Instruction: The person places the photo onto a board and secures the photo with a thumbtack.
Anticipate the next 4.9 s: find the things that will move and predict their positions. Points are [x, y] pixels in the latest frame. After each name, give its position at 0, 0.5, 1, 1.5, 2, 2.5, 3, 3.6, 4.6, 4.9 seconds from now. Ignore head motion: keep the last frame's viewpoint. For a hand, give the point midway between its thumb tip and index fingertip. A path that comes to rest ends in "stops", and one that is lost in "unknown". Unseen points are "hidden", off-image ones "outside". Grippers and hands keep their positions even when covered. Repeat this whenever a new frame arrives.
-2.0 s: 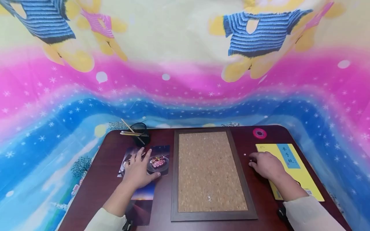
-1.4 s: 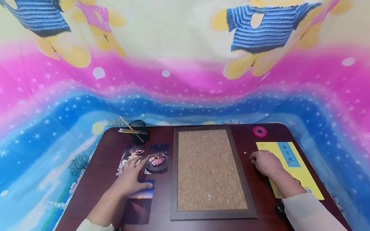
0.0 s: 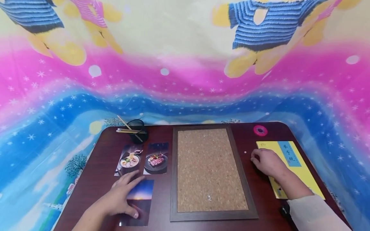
sunset road photo: [139, 201] [139, 202] [138, 199] [137, 198] [138, 197] [141, 192] [145, 184] [151, 170] [164, 157] [167, 155]
left hand: [144, 196] [141, 203] [141, 201] [141, 201] [142, 199] [144, 194] [147, 184] [154, 170] [166, 157] [170, 154]
right hand: [254, 160] [253, 161] [252, 164] [252, 163] [252, 163] [251, 162] [249, 159] [248, 155] [236, 152] [233, 150]

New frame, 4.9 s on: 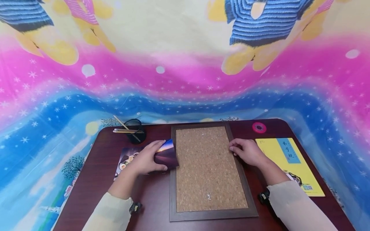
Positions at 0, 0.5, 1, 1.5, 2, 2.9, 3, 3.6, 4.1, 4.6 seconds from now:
sunset road photo: [165, 155] [174, 150] [182, 147] [185, 146] [188, 144] stops
small metal thumbtack: hidden hidden hidden hidden [207, 139] [200, 136] [199, 136] [192, 133] [190, 132] hidden
left hand: [168, 154] [176, 150] [183, 147] [187, 145] [190, 143] stops
right hand: [232, 148] [226, 146] [222, 143] [215, 140] [210, 138] [202, 136] [201, 136] [195, 133] [192, 132] [189, 132]

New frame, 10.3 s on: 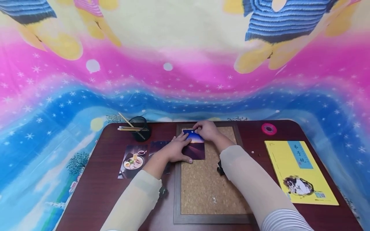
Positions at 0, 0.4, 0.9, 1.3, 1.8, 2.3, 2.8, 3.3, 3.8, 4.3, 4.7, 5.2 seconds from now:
steak plate photo: [156, 148] [156, 148] [156, 148] [156, 148] [156, 148] [156, 148] [156, 148] [156, 148] [160, 158] stops
right hand: [196, 130] [205, 130] [219, 133] [224, 135] [233, 140] [242, 143] [251, 146] [260, 150] [261, 155] stops

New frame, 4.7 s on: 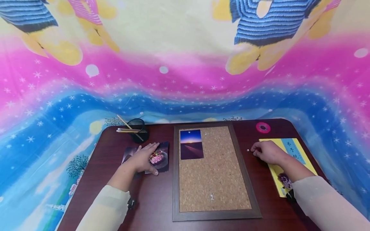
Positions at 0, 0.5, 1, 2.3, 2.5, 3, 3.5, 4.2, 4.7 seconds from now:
steak plate photo: [157, 157] [155, 155] [158, 148] [174, 142] [177, 141] [182, 139] [187, 138] [198, 139] [205, 140]
left hand: [160, 159] [159, 157] [160, 153] [173, 148] [175, 147] [181, 146] [188, 145] [199, 145] [205, 145]
right hand: [255, 153] [254, 151] [254, 150] [241, 144] [239, 143] [235, 142] [232, 141] [229, 138] [230, 137]

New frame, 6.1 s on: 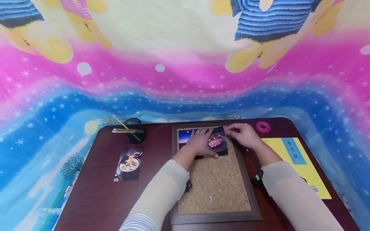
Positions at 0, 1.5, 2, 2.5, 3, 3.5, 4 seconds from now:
small metal thumbtack: [227, 132] [214, 129] stops
right hand: [229, 131] [217, 129] stops

